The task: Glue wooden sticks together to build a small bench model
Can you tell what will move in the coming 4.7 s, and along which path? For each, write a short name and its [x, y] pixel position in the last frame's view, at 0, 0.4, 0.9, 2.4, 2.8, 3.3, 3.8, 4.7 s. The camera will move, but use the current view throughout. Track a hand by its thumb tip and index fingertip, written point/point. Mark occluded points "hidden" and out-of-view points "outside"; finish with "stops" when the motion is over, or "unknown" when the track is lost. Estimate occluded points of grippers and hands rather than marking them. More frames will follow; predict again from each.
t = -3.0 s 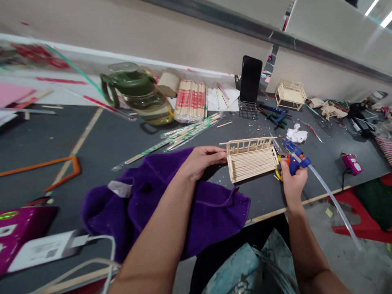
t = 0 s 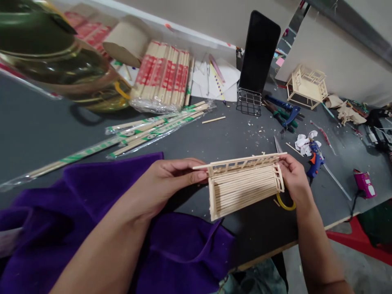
wooden stick bench model: [244, 186] [243, 188] [245, 191] [244, 189] [244, 189] [245, 188] [244, 188] [243, 178]
left hand: [210, 177]/[210, 173] [209, 178]/[210, 174] [213, 181]/[215, 173] [221, 179]/[216, 172] [220, 178]/[215, 176] [220, 181]/[215, 180] [218, 208]/[216, 178] [215, 185]/[212, 160]

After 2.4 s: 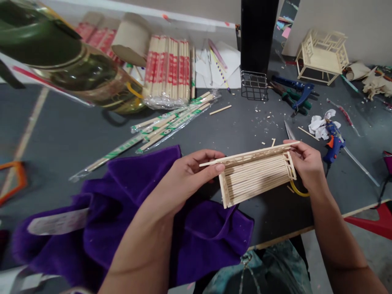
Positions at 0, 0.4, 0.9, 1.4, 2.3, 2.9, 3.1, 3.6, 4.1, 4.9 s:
wooden stick bench model: [255, 176] [255, 175] [255, 175] [255, 174] [253, 164] stops
left hand: [229, 166]/[226, 160] [229, 165]/[226, 163] [229, 169]/[226, 167] [229, 193]/[227, 165] [224, 172]/[221, 148] [237, 187]/[212, 143] [237, 186]/[212, 144] [235, 168]/[213, 141] [236, 167]/[216, 143] [237, 166]/[218, 143]

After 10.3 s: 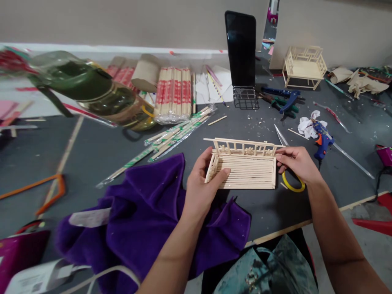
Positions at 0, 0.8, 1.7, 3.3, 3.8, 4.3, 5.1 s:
wooden stick bench model: [244, 167] [244, 167] [245, 167] [247, 166] [247, 164] [251, 161] [249, 158]
left hand: [231, 168]/[214, 148] [231, 169]/[213, 149] [231, 168]/[214, 149] [232, 168]/[217, 147] [231, 168]/[218, 147] [233, 165]/[221, 143] [225, 164]/[222, 144]
right hand: [273, 157]/[271, 155] [273, 158]/[271, 157] [274, 159]/[270, 156] [274, 162]/[272, 156] [275, 162]/[273, 155] [277, 161]/[276, 156] [275, 152]/[274, 146]

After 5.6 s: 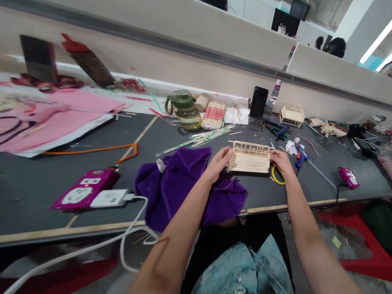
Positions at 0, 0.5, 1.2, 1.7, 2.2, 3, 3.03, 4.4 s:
wooden stick bench model: [250, 158] [251, 163] [250, 165] [249, 167] stops
left hand: [233, 150]/[233, 149] [236, 155]/[233, 157] [234, 155]/[233, 157] [234, 160]/[231, 160] [234, 163]/[231, 163] [234, 165]/[231, 163] [234, 165]/[231, 164] [235, 165]/[234, 166]

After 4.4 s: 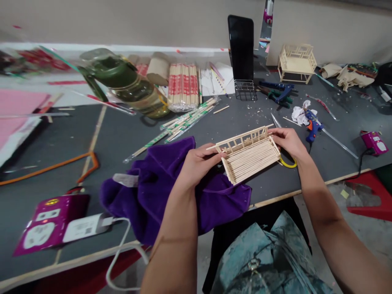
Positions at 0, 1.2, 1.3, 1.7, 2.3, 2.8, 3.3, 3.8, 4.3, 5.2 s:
wooden stick bench model: [249, 156] [245, 150] [243, 146] [246, 144] [246, 144] [246, 144] [247, 144] [247, 145] [248, 147] [251, 149]
left hand: [228, 156]/[227, 156] [227, 155]/[224, 156] [227, 153]/[224, 153] [227, 153]/[229, 143] [229, 156]/[231, 145] [230, 157]/[232, 145] [230, 157]/[232, 147] [231, 158]/[233, 147] [232, 163]/[236, 148] [236, 145]/[240, 146]
right hand: [268, 138]/[264, 134] [271, 138]/[268, 143] [269, 133]/[266, 138] [266, 128]/[263, 132] [266, 129]/[263, 133] [266, 130]/[263, 128] [266, 129]/[263, 131] [265, 130]/[264, 126] [265, 129]/[263, 128] [264, 128]/[260, 130]

